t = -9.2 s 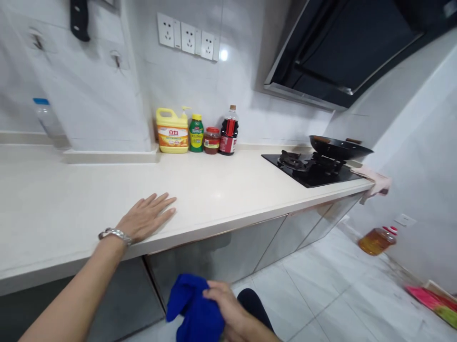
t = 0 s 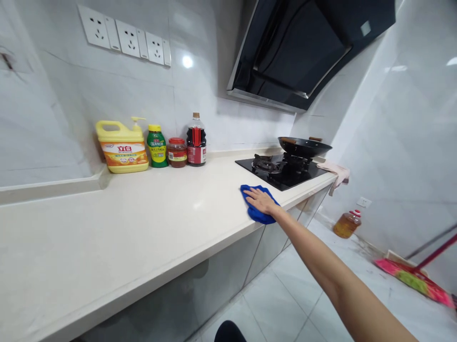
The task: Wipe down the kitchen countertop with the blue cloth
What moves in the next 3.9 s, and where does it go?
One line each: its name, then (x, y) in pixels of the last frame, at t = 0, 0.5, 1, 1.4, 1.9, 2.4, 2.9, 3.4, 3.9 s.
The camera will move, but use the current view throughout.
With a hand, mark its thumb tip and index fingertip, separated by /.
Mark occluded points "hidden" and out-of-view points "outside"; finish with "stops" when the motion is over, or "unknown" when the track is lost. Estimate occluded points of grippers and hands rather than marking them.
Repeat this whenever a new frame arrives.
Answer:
blue cloth: (260, 204) (277, 204) (219, 238) (122, 287) (61, 304) (59, 300) outside outside outside
right hand: (247, 197)/(245, 192) (265, 196)/(265, 191) (199, 239)/(198, 224) (62, 319)/(75, 280) outside (143, 231)/(133, 232) (144, 235)/(133, 238) (135, 238)/(136, 239) (31, 286)/(46, 274)

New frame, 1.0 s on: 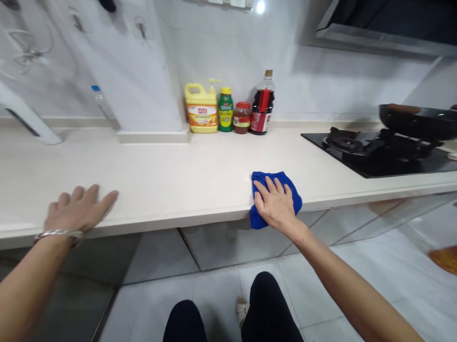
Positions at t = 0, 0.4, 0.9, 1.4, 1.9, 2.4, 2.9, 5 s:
blue cloth: (275, 199) (202, 206) (172, 202) (171, 200) (128, 211) (122, 218) (153, 225) hidden
left hand: (115, 192)/(96, 188) (117, 193)/(103, 194) (105, 196)/(106, 181) (197, 202)/(183, 187) (135, 217)/(138, 203) (132, 224)/(126, 209) (169, 245)/(162, 229) unknown
right hand: (257, 194)/(256, 182) (175, 209)/(178, 192) (141, 191)/(139, 188) (214, 175)/(207, 173) (214, 178)/(207, 178) (208, 179)/(207, 180) (158, 188)/(163, 185) (154, 191)/(156, 186)

